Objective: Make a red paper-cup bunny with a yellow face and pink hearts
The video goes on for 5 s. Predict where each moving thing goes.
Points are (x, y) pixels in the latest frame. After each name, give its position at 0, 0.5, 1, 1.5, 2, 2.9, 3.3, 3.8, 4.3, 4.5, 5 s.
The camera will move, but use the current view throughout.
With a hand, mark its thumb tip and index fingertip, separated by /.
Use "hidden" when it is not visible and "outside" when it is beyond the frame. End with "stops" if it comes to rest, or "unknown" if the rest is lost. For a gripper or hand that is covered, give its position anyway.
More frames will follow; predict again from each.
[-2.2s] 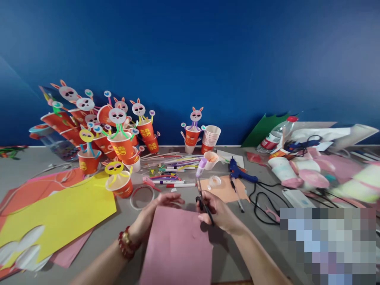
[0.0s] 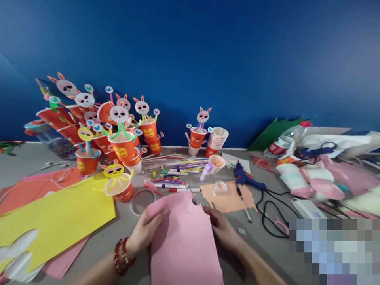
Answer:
pink paper sheet: (183, 239) (185, 242) (187, 242) (187, 239) (185, 239) (182, 240) (180, 241) (176, 242) (173, 242) (172, 243) (171, 245)
black-handled scissors: (195, 201) (194, 202) (195, 201) (195, 201) (195, 201) (195, 203) (200, 209) (202, 213) (204, 215) stops
right hand: (197, 220)/(195, 221) (197, 220)/(196, 223) (197, 220)/(196, 221) (196, 221)/(195, 221) (197, 221)/(196, 221) (199, 218)/(203, 225) (205, 221)/(213, 224) (209, 225)/(214, 225) (203, 223)/(215, 226) (204, 223)/(217, 226) (205, 226)/(218, 227)

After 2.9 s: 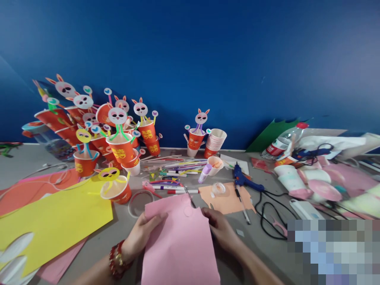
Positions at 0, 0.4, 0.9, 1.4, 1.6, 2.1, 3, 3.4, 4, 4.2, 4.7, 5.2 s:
pink paper sheet: (180, 242) (178, 243) (174, 245) (171, 244) (169, 245) (169, 248) (166, 246) (164, 246) (164, 244) (166, 241) (169, 242) (169, 242)
black-handled scissors: (194, 205) (198, 210) (200, 215) (202, 216) (202, 218) (203, 219) (205, 221) (206, 222) (208, 221) stops
right hand: (197, 220)/(201, 226) (203, 223)/(211, 226) (207, 227)/(212, 227) (201, 225)/(213, 228) (202, 225)/(215, 227) (203, 228)/(216, 228) (203, 232)/(217, 229) (205, 234)/(219, 230) (206, 233)/(220, 230) (206, 230)/(220, 228) (207, 232)/(220, 229) (208, 233)/(220, 230)

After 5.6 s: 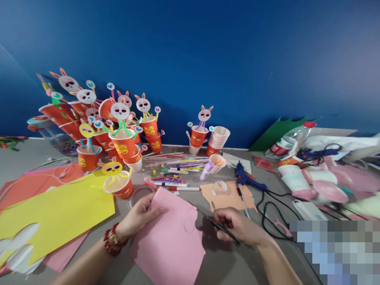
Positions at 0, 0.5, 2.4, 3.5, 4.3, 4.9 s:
pink paper sheet: (170, 236) (171, 239) (169, 196) (172, 198) stops
black-handled scissors: (212, 221) (223, 210) (205, 215) stops
left hand: (167, 207)/(168, 202) (168, 208)/(170, 203) (176, 199)/(198, 203) (180, 203)/(194, 203) stops
right hand: (213, 235)/(225, 228) (220, 225)/(221, 218) (208, 225)/(202, 226) (205, 222)/(200, 223) stops

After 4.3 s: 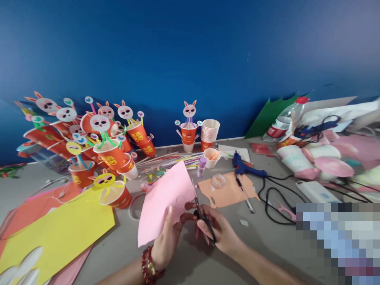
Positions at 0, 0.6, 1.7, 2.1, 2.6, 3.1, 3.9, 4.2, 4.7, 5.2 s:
pink paper sheet: (166, 202) (166, 201) (166, 196) (164, 194) (165, 192) (164, 192) (164, 189) (165, 190) (165, 188) (163, 184)
left hand: (174, 205)/(190, 202) (172, 204)/(189, 202) (170, 200)/(189, 200) (170, 199)/(186, 197) (169, 198)/(184, 200) (168, 197)/(184, 200) (167, 196)/(182, 197) (166, 195)/(183, 202) (167, 196)/(183, 208) (168, 195)/(179, 209)
right hand: (197, 220)/(198, 221) (198, 220)/(200, 222) (200, 221)/(205, 223) (200, 220)/(208, 223) (200, 220)/(209, 222) (198, 223)/(210, 221) (197, 223)/(211, 220) (199, 224)/(211, 221) (199, 225)/(213, 222) (199, 227)/(213, 222)

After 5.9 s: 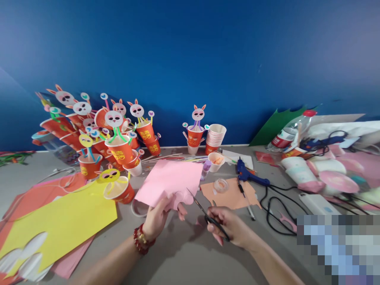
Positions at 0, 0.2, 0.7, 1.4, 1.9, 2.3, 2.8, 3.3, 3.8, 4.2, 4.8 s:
pink paper sheet: (170, 183) (171, 183) (172, 182) (174, 181) (178, 178) (173, 186) (176, 189) (178, 190) (184, 191) stops
black-handled scissors: (207, 216) (208, 216) (209, 218) (208, 219) (207, 220) (206, 219) (205, 224) stops
left hand: (173, 195)/(183, 210) (175, 194)/(182, 210) (174, 193)/(179, 209) (173, 192)/(176, 205) (171, 190)/(174, 198) (180, 200)/(185, 206) (183, 203)/(187, 213) stops
right hand: (204, 226)/(215, 227) (203, 230)/(215, 225) (204, 230)/(216, 226) (205, 232)/(216, 228) (204, 232)/(215, 228) (202, 234)/(216, 229) (202, 238)/(213, 231) stops

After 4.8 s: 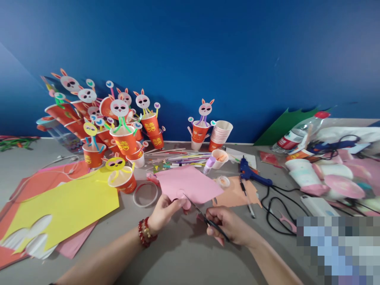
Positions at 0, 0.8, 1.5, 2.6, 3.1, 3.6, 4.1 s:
pink paper sheet: (186, 184) (186, 184) (186, 183) (177, 181) (180, 183) stops
left hand: (186, 197)/(188, 209) (184, 196)/(186, 207) (176, 192)/(178, 196) (185, 194)/(189, 204) stops
right hand: (204, 232)/(216, 226) (205, 232)/(216, 227) (203, 234)/(216, 225) (199, 230)/(206, 228) stops

